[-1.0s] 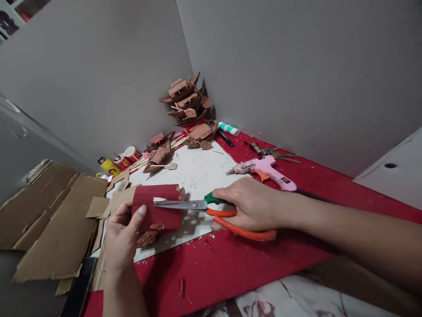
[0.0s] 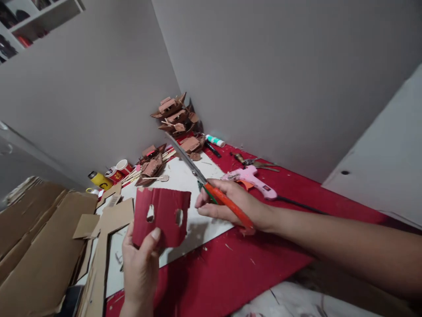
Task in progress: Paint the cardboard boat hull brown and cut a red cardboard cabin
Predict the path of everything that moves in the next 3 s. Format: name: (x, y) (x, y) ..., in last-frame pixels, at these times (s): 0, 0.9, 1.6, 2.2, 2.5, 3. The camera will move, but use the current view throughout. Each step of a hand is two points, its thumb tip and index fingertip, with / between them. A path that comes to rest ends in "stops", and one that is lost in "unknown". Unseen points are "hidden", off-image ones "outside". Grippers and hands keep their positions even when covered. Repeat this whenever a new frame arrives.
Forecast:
red cardboard cabin piece: (162, 216) (180, 215) (157, 208) (134, 210) (138, 209) (145, 211)
scissors with orange and green handles: (208, 187) (207, 194) (212, 193) (199, 241) stops
left hand: (155, 226)/(142, 209) (190, 230)/(187, 222) (141, 222)/(138, 230) (118, 229)/(115, 236) (123, 229)/(120, 233) (129, 227)/(126, 227)
right hand: (196, 212)/(205, 203) (196, 214)/(207, 202) (201, 216)/(213, 206) (202, 259)/(221, 253) (202, 255)/(218, 262) (198, 261)/(219, 254)

